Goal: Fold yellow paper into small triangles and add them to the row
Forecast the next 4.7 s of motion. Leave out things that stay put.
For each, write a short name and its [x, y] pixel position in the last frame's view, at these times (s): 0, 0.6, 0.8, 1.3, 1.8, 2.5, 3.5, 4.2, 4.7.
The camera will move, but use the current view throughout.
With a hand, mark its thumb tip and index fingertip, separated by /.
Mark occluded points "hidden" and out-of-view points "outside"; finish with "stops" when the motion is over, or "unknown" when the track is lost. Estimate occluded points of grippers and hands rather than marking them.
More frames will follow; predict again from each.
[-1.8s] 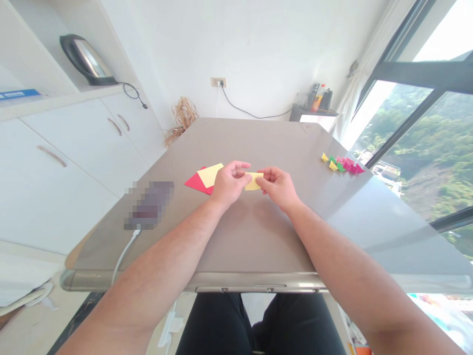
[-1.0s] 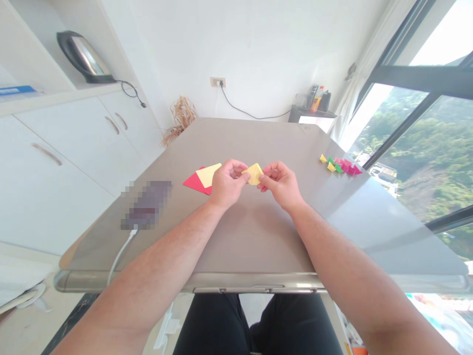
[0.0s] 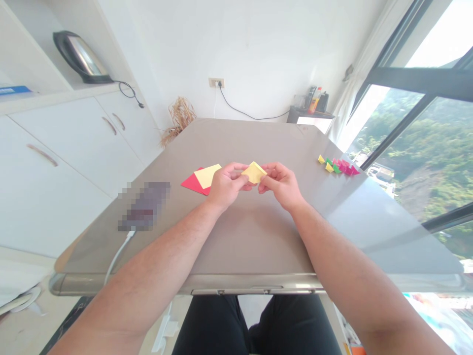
left hand: [252, 177]/[250, 170] [251, 174]/[251, 169] [251, 175]/[251, 168] [250, 176]/[252, 169] [249, 176]/[252, 170] [246, 176]/[247, 173] [252, 175]/[242, 161] [253, 176]/[245, 164] [256, 175]/[250, 177]

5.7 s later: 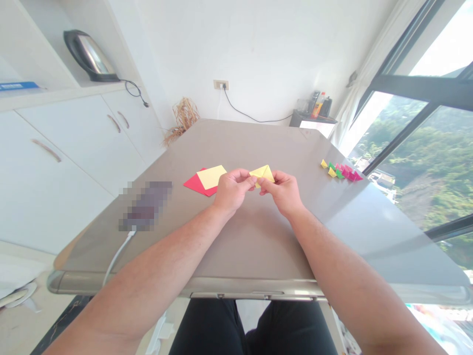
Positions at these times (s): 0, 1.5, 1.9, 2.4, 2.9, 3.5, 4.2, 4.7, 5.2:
right hand: [258, 180]/[261, 182] [258, 182]/[265, 187] [257, 183]/[263, 188] [257, 182]/[262, 189] [257, 183]/[264, 190] [261, 178]/[266, 186] [261, 173]/[268, 175] [259, 173]/[258, 176] [258, 180]/[257, 181]

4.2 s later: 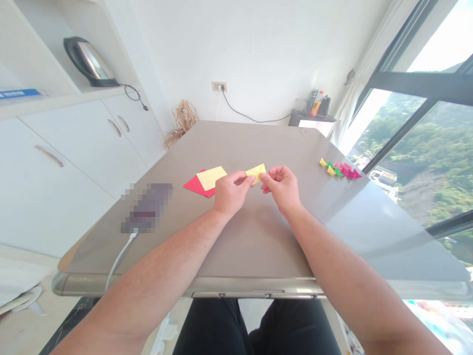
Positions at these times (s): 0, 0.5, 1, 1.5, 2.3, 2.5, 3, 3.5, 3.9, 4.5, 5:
left hand: [254, 177]/[254, 181] [258, 183]/[261, 182] [255, 181]/[253, 179] [251, 181]/[254, 177] [249, 176]/[251, 173] [247, 176]/[251, 172] [249, 177]/[251, 173] [247, 176]/[251, 172] [244, 178]/[248, 172] [247, 175]/[245, 175] [252, 176]/[248, 172]
right hand: [260, 173]/[267, 175] [258, 173]/[257, 176] [257, 180]/[256, 181] [259, 182]/[256, 182] [267, 181]/[257, 173] [267, 182]/[256, 176] [267, 182]/[257, 176] [267, 183]/[256, 176] [266, 184]/[253, 173] [265, 184]/[257, 183] [258, 180]/[256, 182]

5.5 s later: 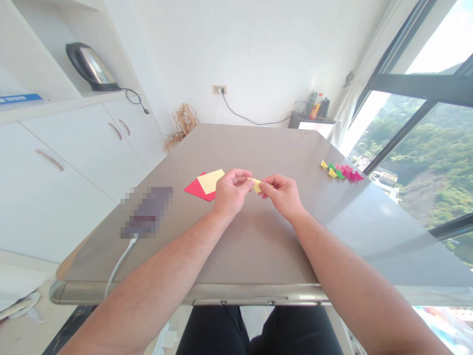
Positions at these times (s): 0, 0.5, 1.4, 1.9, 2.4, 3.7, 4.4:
left hand: [254, 181]/[250, 176] [256, 180]/[253, 179] [259, 184]/[256, 186] [255, 182]/[252, 183] stops

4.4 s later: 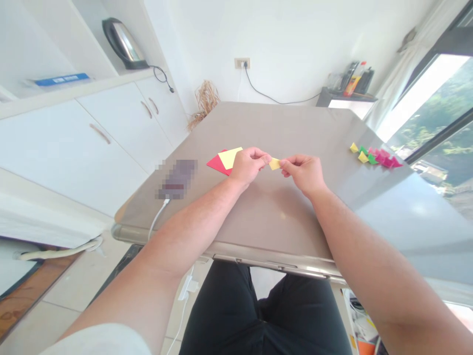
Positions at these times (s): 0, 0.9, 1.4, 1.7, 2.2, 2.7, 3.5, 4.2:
left hand: [271, 157]/[267, 160] [273, 164]/[272, 168] [271, 158]/[270, 162] [274, 154]/[272, 159] [277, 161]/[280, 155] [276, 162]/[281, 156] [275, 168]/[279, 158] [276, 168]/[280, 155]

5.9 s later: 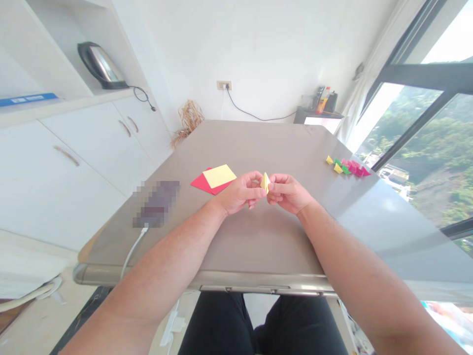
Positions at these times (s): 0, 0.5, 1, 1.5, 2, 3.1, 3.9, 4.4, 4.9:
folded yellow paper: [265, 182] [264, 181] [263, 192] [262, 189] [254, 171] [257, 173] [258, 177] [259, 183] [259, 179]
left hand: [269, 194]/[264, 188] [267, 191]/[262, 187] [264, 192]/[259, 195] [262, 186]/[257, 191] [256, 170]/[255, 174] [263, 173]/[260, 179] [265, 177]/[257, 176] [261, 177]/[257, 176] [260, 176]/[256, 173]
right hand: [267, 187]/[270, 189] [265, 189]/[269, 189] [268, 194]/[270, 197] [265, 190]/[269, 195] [260, 181]/[263, 180] [262, 181]/[265, 183] [262, 176]/[263, 174] [259, 180]/[262, 179] [255, 183]/[261, 189]

